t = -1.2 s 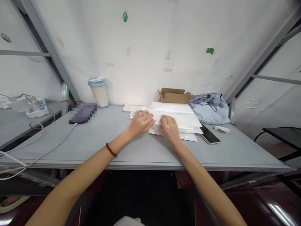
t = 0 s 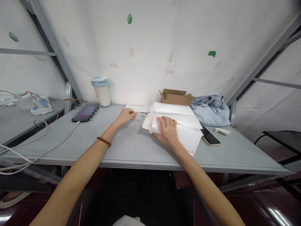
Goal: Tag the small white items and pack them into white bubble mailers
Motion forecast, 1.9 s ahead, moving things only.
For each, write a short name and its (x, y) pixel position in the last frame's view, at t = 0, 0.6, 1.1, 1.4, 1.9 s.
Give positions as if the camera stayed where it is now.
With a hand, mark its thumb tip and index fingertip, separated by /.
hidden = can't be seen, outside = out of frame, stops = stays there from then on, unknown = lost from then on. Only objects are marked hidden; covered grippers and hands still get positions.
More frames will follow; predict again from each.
small white packaged item: (135, 114) (130, 110) (148, 123) hidden hidden
left hand: (139, 115)/(136, 118) (131, 114)/(130, 114) (147, 120)/(149, 119) (133, 118)/(132, 117) (134, 113)/(134, 114)

